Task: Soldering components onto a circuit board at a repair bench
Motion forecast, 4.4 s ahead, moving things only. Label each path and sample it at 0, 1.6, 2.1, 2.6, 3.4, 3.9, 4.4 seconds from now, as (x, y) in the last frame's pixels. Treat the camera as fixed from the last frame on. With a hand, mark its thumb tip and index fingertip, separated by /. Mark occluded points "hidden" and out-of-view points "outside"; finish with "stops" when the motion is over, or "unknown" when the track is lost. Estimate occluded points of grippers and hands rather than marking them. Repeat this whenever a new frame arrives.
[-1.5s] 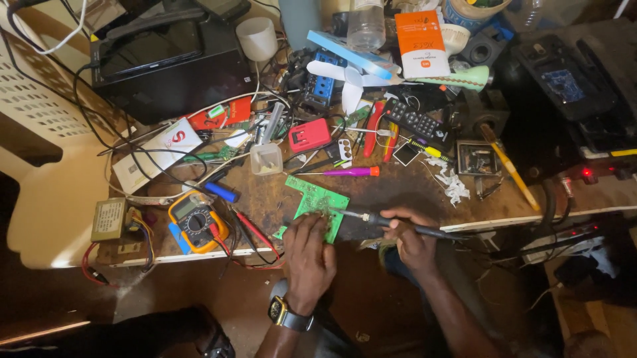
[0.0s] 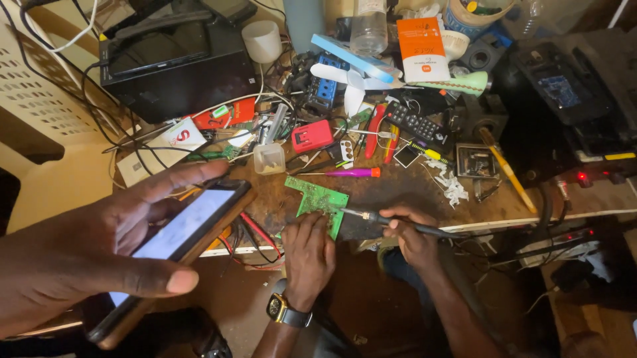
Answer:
green circuit board: (318, 204) (303, 217) stops
black-handled soldering iron: (400, 223) outside outside outside hidden hidden hidden
smartphone with lit screen: (171, 254) (171, 254) (246, 209) (275, 219) (311, 235) (321, 239) (331, 276)
left hand: (326, 237)/(327, 217) (329, 235)/(315, 216) (192, 264)/(263, 208) (236, 256)/(283, 220) (287, 263)/(329, 236) (297, 266)/(335, 240) (305, 306)/(344, 279)
right hand: (391, 221)/(384, 214) outside outside outside outside outside unknown

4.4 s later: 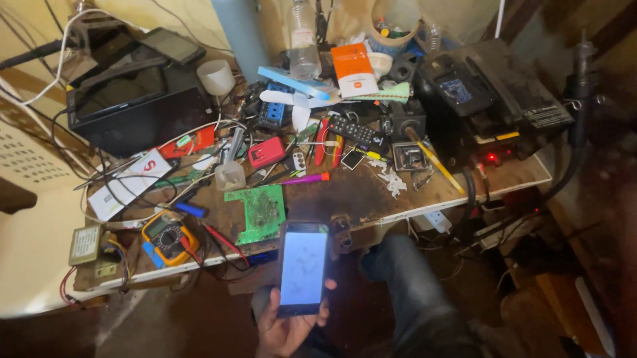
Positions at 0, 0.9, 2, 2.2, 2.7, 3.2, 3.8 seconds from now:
green circuit board: (260, 212) (260, 212) (218, 155) (190, 143) (179, 158) stops
smartphone with lit screen: (303, 268) (284, 254) (241, 251) (239, 251) (265, 250) (272, 251) (264, 259)
left hand: (275, 290)/(310, 265) (287, 294)/(279, 275) (233, 275)/(234, 256) (229, 275)/(232, 250) (249, 282)/(250, 258) (257, 271)/(251, 246) (291, 273)/(272, 256)

